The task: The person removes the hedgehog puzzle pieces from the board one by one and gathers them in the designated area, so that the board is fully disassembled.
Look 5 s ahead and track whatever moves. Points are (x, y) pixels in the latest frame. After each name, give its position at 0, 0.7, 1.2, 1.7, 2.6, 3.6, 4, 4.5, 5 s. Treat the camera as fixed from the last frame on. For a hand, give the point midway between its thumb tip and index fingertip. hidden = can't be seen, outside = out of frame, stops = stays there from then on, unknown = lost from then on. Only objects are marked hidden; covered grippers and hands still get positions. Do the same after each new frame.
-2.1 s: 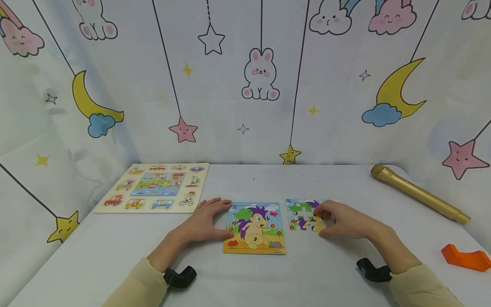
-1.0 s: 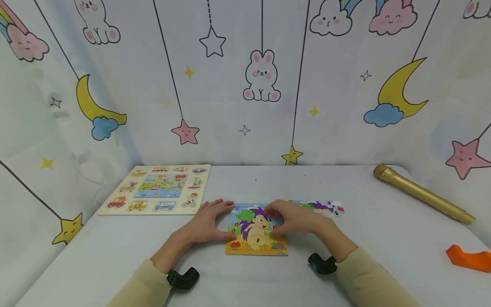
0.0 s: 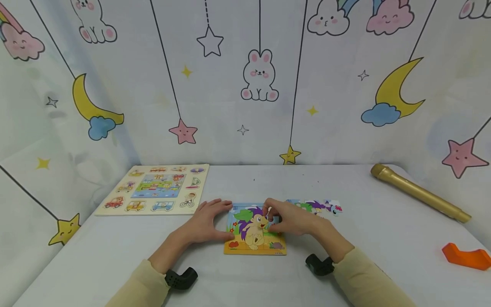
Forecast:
hedgehog puzzle piece with snout and red flower: (268, 224) (270, 223) (303, 212) (335, 219) (339, 224) stops
right hand: (267, 224) (269, 222) (301, 212) (334, 217) (338, 222) (340, 224) (332, 215) (276, 208) (244, 227)

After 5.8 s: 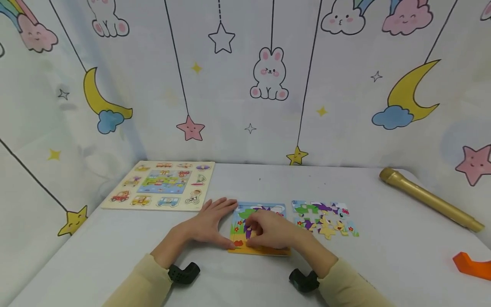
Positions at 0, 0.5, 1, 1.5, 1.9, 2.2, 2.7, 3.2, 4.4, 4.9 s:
hedgehog puzzle corner piece with red apples: (240, 241) (240, 241) (240, 241) (244, 233) (285, 227) (305, 242) (309, 248) (308, 248) (307, 246) hidden
right hand: (246, 236) (244, 238) (243, 233) (248, 221) (286, 217) (305, 230) (308, 238) (308, 246) (305, 244) (271, 239)

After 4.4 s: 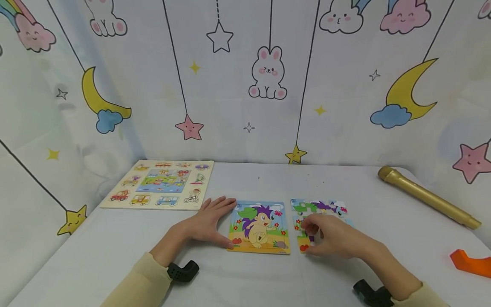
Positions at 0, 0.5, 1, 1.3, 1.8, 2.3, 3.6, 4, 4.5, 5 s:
hedgehog puzzle piece with yellow belly: (259, 240) (259, 240) (259, 240) (259, 239) (260, 236) (304, 230) (334, 246) stops
right hand: (304, 243) (270, 238) (264, 242) (265, 238) (267, 233) (309, 225) (335, 249) (335, 249) (336, 246) (305, 226)

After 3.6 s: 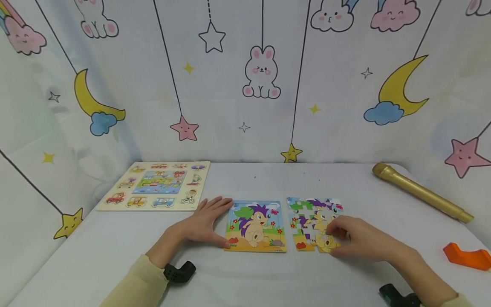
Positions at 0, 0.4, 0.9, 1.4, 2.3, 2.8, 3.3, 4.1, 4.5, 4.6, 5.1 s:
hedgehog puzzle corner piece with purple stone: (275, 240) (275, 240) (275, 240) (275, 240) (272, 237) (273, 236) (302, 221) (351, 245) stops
right hand: (331, 246) (330, 246) (331, 243) (300, 224) (272, 236) (271, 232) (301, 215) (348, 236) stops

